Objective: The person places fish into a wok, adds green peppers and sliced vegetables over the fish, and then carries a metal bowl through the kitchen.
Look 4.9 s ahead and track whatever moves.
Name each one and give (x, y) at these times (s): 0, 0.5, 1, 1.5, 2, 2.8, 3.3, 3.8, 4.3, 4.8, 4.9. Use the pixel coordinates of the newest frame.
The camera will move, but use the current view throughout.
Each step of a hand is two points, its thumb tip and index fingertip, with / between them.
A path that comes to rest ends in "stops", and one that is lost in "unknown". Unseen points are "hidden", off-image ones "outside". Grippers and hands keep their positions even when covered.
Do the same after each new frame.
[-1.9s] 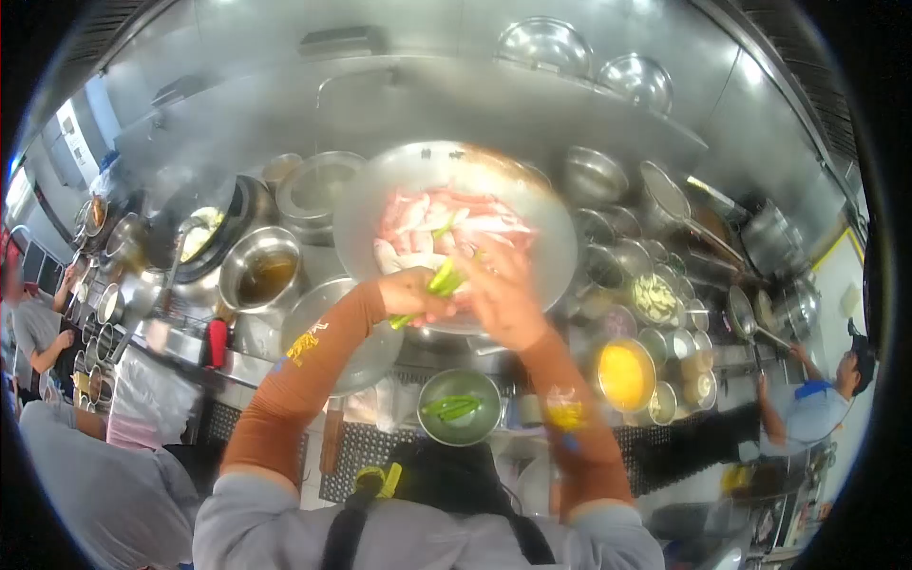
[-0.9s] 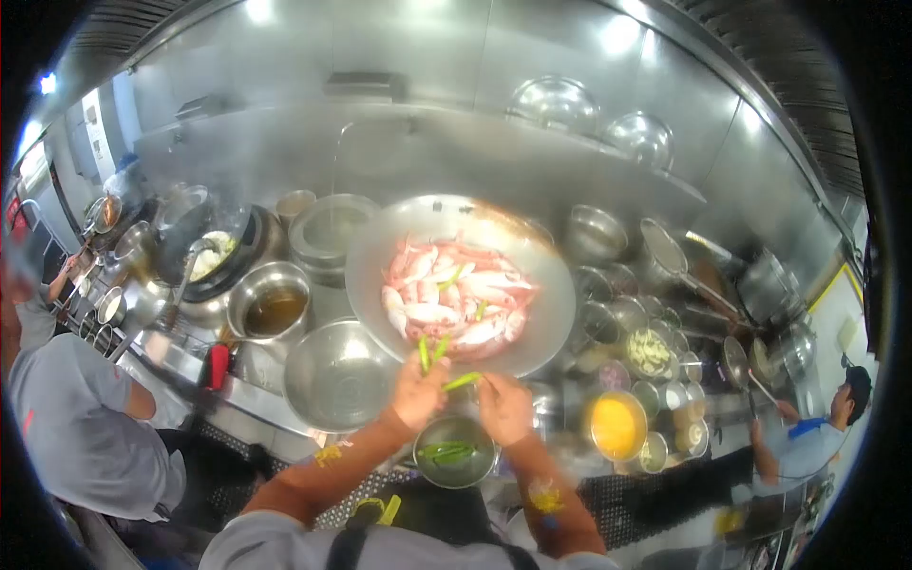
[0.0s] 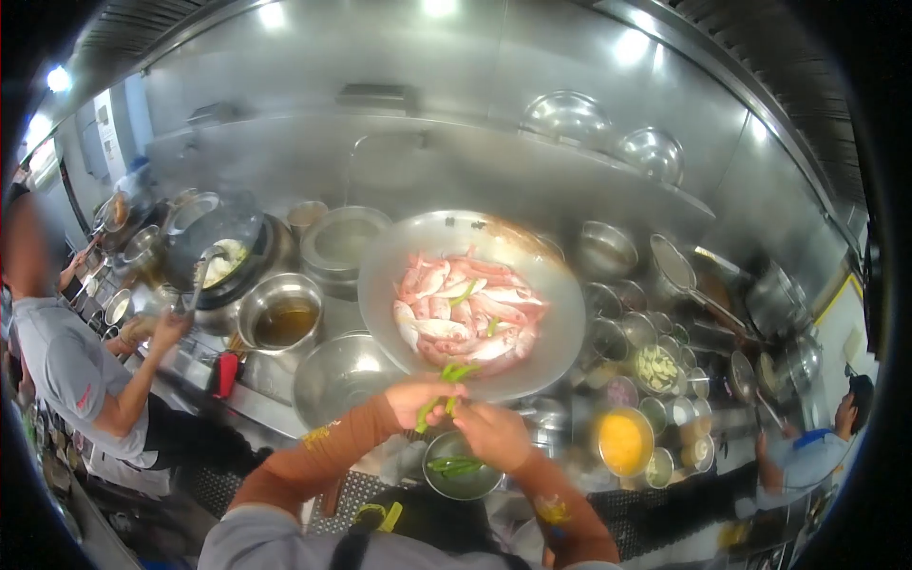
bunch of green peppers: (443, 390) (424, 309) (424, 379) (457, 390) (442, 331) (455, 414) (453, 300) stops
bunch of green peppers: (455, 466) (455, 466) (455, 466) (455, 466) (455, 466) (455, 466) (455, 466) (471, 464) (452, 460) (457, 426) (461, 429)
left hand: (461, 388)/(466, 388) (426, 290)/(432, 304) (443, 377)/(444, 386) (474, 403)/(471, 389) (460, 310)/(474, 312) (463, 423)/(459, 411) (454, 374)/(455, 358) (456, 478)/(462, 466) (453, 459)/(458, 460) (445, 430)/(451, 429) (450, 434)/(457, 431)
right hand: (460, 424)/(456, 408) (490, 332)/(488, 307) (459, 394)/(451, 377) (500, 395)/(498, 388) (516, 363)/(510, 349) (472, 421)/(468, 410) (534, 362)/(536, 354) (501, 456)/(503, 455) (462, 472)/(460, 456) (473, 451)/(469, 433) (472, 453)/(468, 435)

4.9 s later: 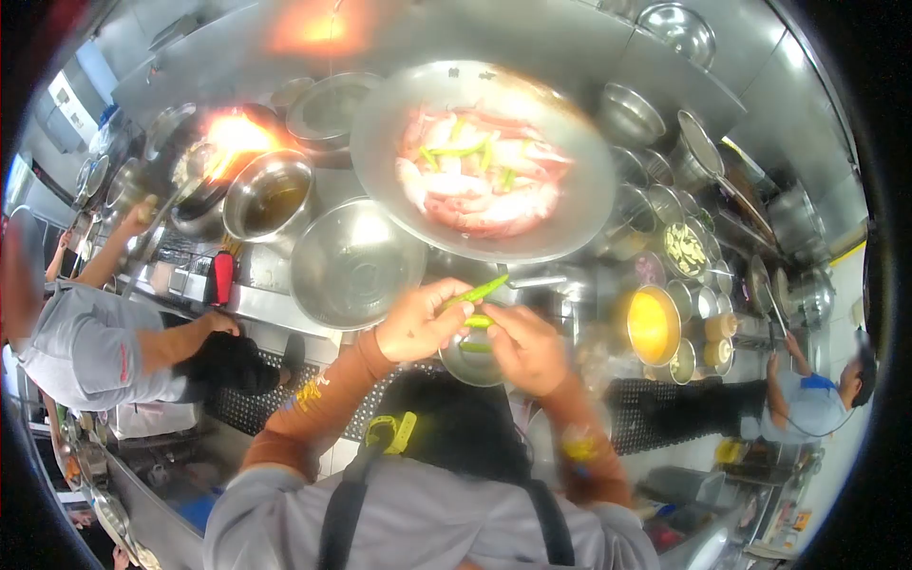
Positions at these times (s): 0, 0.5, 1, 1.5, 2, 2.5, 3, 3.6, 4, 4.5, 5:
small steel bowl: (479, 349) (479, 349) (479, 349) (479, 349) (479, 349) (479, 349) (479, 349) (479, 349) (479, 349) (420, 318) (347, 273)
bunch of green peppers: (480, 301) (484, 290) (467, 286) (463, 137) stops
single green pepper: (475, 348) (475, 348) (475, 348) (475, 348) (496, 356) (504, 187) (481, 202) stops
left hand: (470, 308)/(477, 303) (485, 314)/(481, 288) (461, 305)/(471, 284) (476, 253)/(483, 231) (481, 365)/(483, 357) (477, 209)/(484, 192) (467, 129)/(467, 124) (433, 105)/(422, 95) (303, 202)/(301, 190) (328, 305)/(339, 296) (315, 277)/(307, 264)
right hand: (497, 331)/(491, 309) (510, 304)/(507, 288) (543, 293)/(539, 276) (594, 256)/(597, 236) (507, 395)/(507, 376) (509, 387)/(512, 372) (529, 386)/(531, 370) (536, 368)/(537, 354) (524, 359)/(536, 341) (459, 329)/(456, 312) (645, 267)/(638, 267)

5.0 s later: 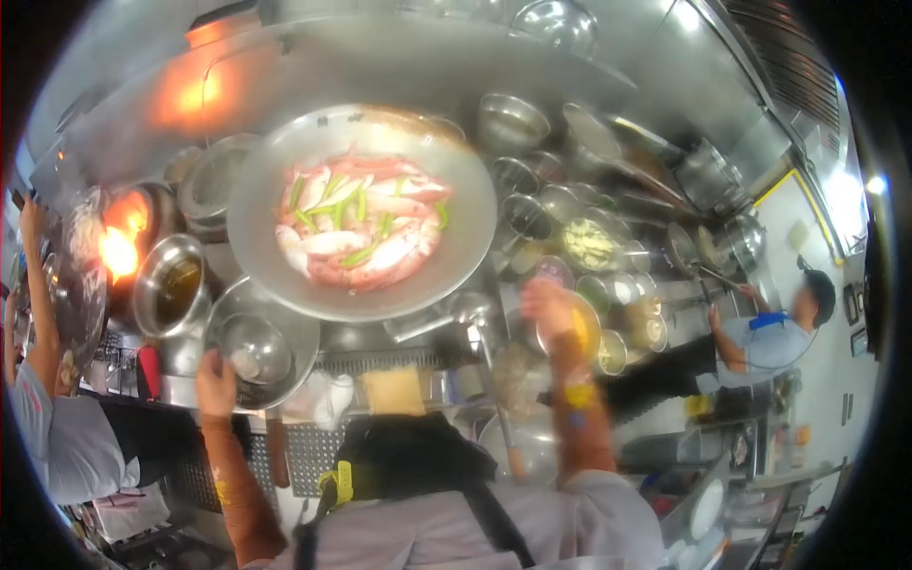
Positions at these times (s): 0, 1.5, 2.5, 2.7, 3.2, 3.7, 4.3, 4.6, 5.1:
small steel bowl: (254, 351) (245, 317) (245, 317) (245, 317) (245, 317) (245, 317) (245, 324) (238, 345) (267, 445)
medium steel bowl: (589, 245) (417, 176) (411, 83) (436, 80) (469, 89) (547, 206) (507, 202) (489, 208) (334, 443)
sliced pale green vegetables: (589, 242) (417, 174) (379, 151) (354, 203) stops
left hand: (224, 363)/(215, 351) (425, 200)/(411, 145) (342, 128)/(337, 120) (327, 149)/(317, 143) (347, 190)/(340, 174) (301, 248)/(313, 228) (241, 339)/(215, 338) (220, 358)/(203, 360) (215, 445)/(224, 432)
right hand: (539, 281)/(531, 283) (447, 193)/(445, 205) (427, 83)/(438, 90) (452, 84)/(460, 89) (484, 99)/(491, 105) (575, 231)/(575, 252) (538, 234)/(545, 252) (529, 244)/(534, 264) (364, 447)/(377, 458)

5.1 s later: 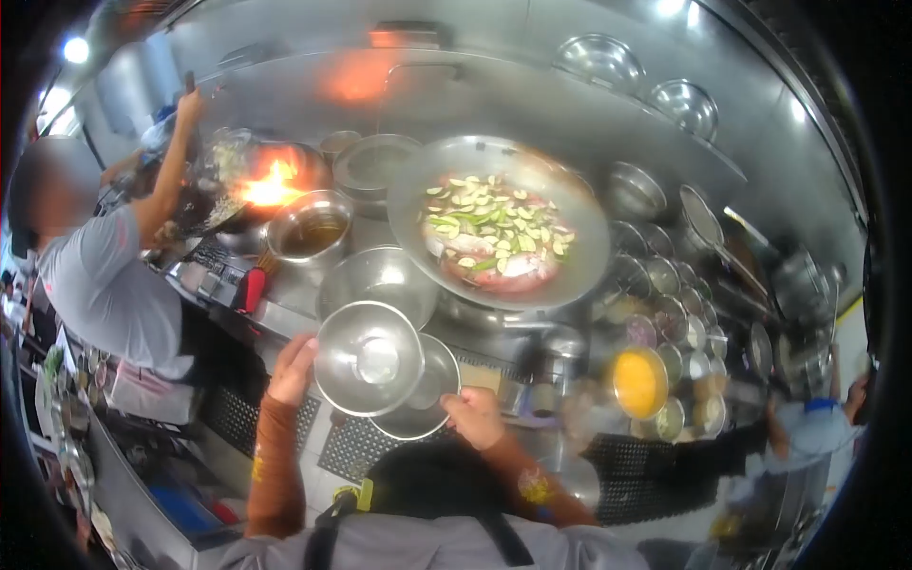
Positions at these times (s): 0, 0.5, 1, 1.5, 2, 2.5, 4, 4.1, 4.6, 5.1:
small steel bowl: (368, 358) (343, 403) (324, 373) (299, 379) (257, 416) (204, 501) hidden hidden hidden hidden
medium steel bowl: (418, 389) (368, 386) (332, 374) (307, 378) (268, 408) (211, 492) hidden hidden hidden hidden
large steel mixing bowl: (378, 294) (378, 294) (378, 294) (378, 294) (370, 305) (284, 362) outside outside hidden outside
left hand: (313, 344)/(324, 342) (286, 380)/(318, 369) (311, 399)/(313, 372) (284, 401)/(282, 375) (258, 440)/(247, 424) (225, 519)/(219, 517) outside outside outside unknown
right hand: (444, 399)/(449, 415) (396, 397)/(407, 409) (501, 323)/(512, 317) (482, 325)/(486, 312) (407, 313)/(400, 340) (343, 394)/(339, 401) (160, 561)/(168, 565) outside outside outside

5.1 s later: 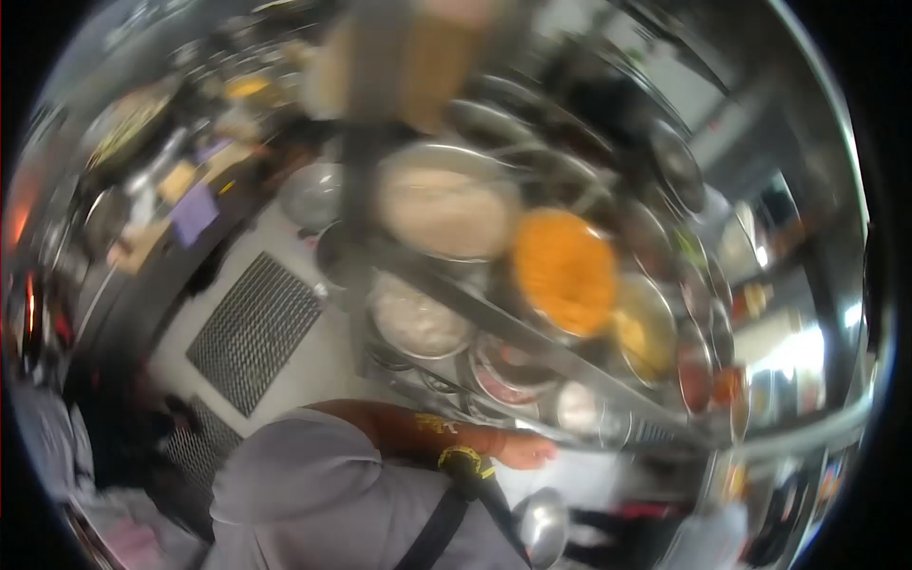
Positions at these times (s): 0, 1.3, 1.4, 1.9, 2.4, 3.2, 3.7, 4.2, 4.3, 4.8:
large steel mixing bowl: (542, 527) (551, 527) (556, 535) (571, 542) (617, 504) (679, 447) (694, 410) (710, 362) (713, 347) (711, 284)
left hand: (541, 465)/(550, 458) (323, 349)/(322, 351) (337, 381)/(333, 381) (538, 466)/(532, 464) (587, 484)/(586, 483) (654, 449)/(650, 450) (675, 415)/(671, 418) (697, 373)/(695, 377) (700, 363)/(699, 366) (704, 307)/(703, 309)
right hand: (506, 535)/(516, 539) (532, 536)/(528, 533) (534, 544)/(531, 540) (547, 557)/(541, 554) (601, 530)/(590, 529) (695, 513)/(695, 513) (689, 503)/(686, 503) (734, 378)/(732, 377) (734, 354)/(732, 353) (731, 296)/(729, 295)

